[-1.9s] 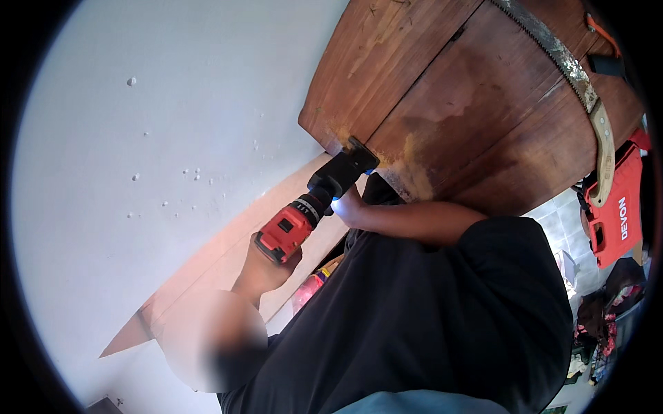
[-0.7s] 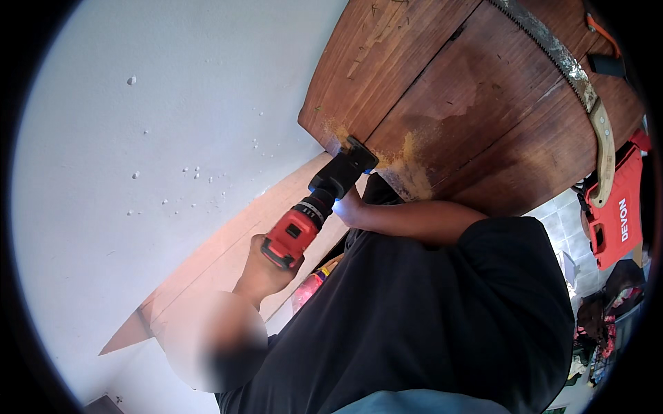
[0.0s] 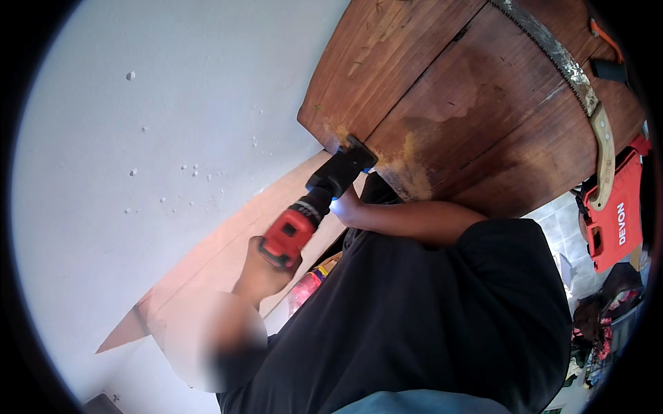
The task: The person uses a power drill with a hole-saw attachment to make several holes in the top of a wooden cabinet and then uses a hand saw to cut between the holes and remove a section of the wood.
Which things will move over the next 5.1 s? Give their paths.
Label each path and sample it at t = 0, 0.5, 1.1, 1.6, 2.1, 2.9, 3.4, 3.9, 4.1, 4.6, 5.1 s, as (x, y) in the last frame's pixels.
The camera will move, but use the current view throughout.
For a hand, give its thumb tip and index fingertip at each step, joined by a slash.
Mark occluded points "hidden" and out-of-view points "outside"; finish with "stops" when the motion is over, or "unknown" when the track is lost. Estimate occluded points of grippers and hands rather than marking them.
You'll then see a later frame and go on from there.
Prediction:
red and black cordless drill with saw attachment: (310, 209) (315, 210) (311, 206) (313, 209) (308, 205) (308, 202) (306, 201) (304, 200) (308, 203) (309, 204) (303, 196)
left hand: (298, 251)/(297, 246) (295, 251)/(292, 245) (295, 252)/(292, 246) (296, 254)/(293, 247) (292, 251)/(291, 239) (290, 248)/(293, 233) (292, 247)/(289, 237) (289, 244)/(290, 233) (288, 240)/(288, 235) stops

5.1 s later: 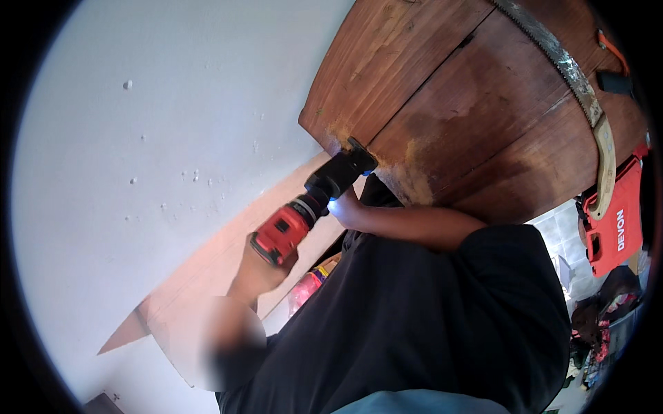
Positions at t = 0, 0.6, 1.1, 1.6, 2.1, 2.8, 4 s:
left hand: (296, 255)/(294, 251) (293, 256)/(291, 249) (291, 255)/(288, 249) (293, 257)/(289, 250) (284, 257)/(287, 246) (286, 272)/(287, 256) (294, 261)/(293, 250)
right hand: (314, 184)/(315, 184) (313, 193)/(311, 187) (314, 191)/(313, 189) (314, 189)/(311, 187) (313, 193)/(312, 195) (319, 204)/(315, 204) (317, 191)/(315, 192)

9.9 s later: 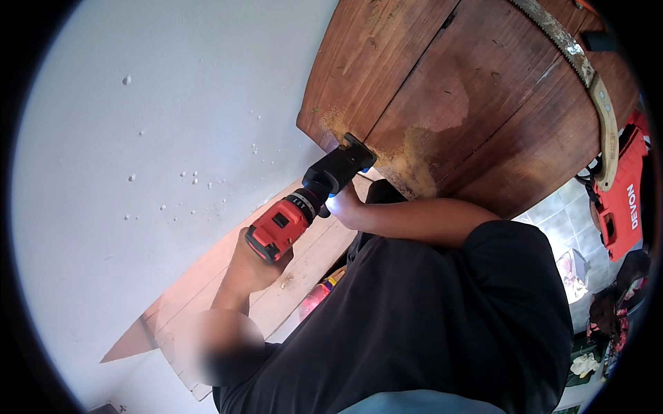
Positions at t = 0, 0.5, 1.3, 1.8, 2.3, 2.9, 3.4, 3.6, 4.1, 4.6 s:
red and black cordless drill with saw attachment: (305, 203) (301, 201) (300, 201) (299, 201) (299, 199) (314, 208) (344, 222) (352, 226) (354, 247) (336, 260)
left hand: (284, 249)/(287, 236) (283, 242)/(286, 229) (284, 241)/(284, 229) (284, 246)/(284, 229) (283, 246)/(284, 228) (299, 261)/(297, 252) (325, 312)/(324, 300) (334, 328)/(331, 315) (322, 350)/(318, 340) (317, 318)/(317, 316)
right hand: (313, 182)/(310, 184) (317, 185)/(314, 183) (314, 181)/(311, 181) (316, 183)/(314, 184) (316, 181)/(313, 182) (321, 178)/(316, 181) (339, 198)/(322, 213) (340, 208)/(327, 226) (334, 256)/(324, 265) (325, 303)/(332, 302)

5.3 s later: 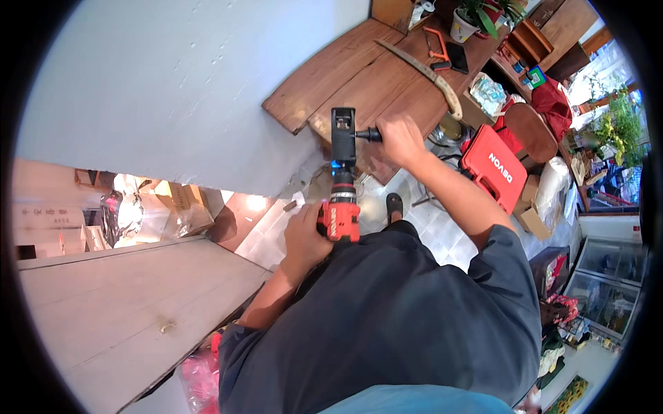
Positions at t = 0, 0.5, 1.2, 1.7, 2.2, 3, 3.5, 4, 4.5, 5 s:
red and black cordless drill with saw attachment: (343, 188) (399, 95) (393, 82) stops
curved hand saw with wooden handle: (423, 68) (423, 68) (423, 68) (433, 67) (408, 80) (296, 199) (306, 160) (326, 132) (300, 144) (292, 88)
left hand: (332, 227)/(326, 201) (436, 109)/(424, 93) (586, 135)/(573, 120) (404, 260)/(397, 253) (349, 288)/(346, 279) (329, 242)/(330, 242) (324, 207)/(324, 206) (326, 191)/(326, 190) (322, 182)/(321, 182) (317, 156)/(317, 157)
right hand: (379, 140)/(385, 134) (429, 40)/(424, 33) (440, 84)/(432, 78) (444, 126)/(460, 129) (394, 182)/(380, 190) (398, 176)/(398, 175) (411, 155)/(408, 147) (398, 156)/(401, 149) (409, 151)/(411, 143) (419, 144)/(421, 133)

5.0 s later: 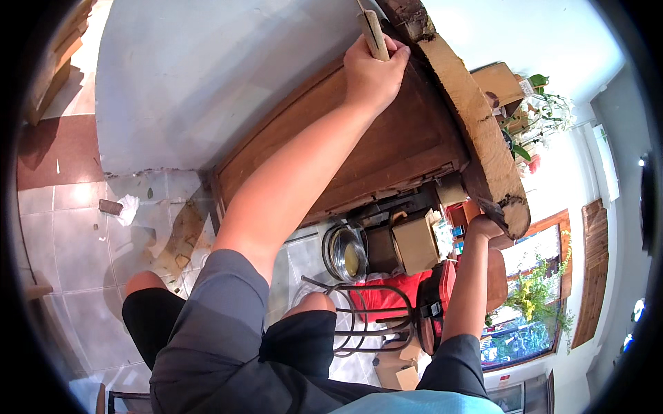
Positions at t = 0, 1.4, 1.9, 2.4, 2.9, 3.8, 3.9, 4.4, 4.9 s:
curved hand saw with wooden handle: (363, 10) (245, 130) (476, 76) (473, 74) (470, 78) (493, 88) (480, 119) (485, 119) (492, 75)
left hand: (408, 52)/(397, 55) (275, 216)/(250, 205) (476, 140)/(430, 130) (458, 124)/(423, 131) (450, 135)/(417, 141) (474, 140)/(442, 147) (468, 169)/(434, 168) (473, 168)/(444, 159) (471, 122)/(446, 124)
right hand: (507, 209)/(506, 196) (511, 217)/(508, 203) (532, 215)/(523, 202) (534, 219)/(526, 208) (535, 220)/(528, 211) (534, 222)/(528, 216) stops

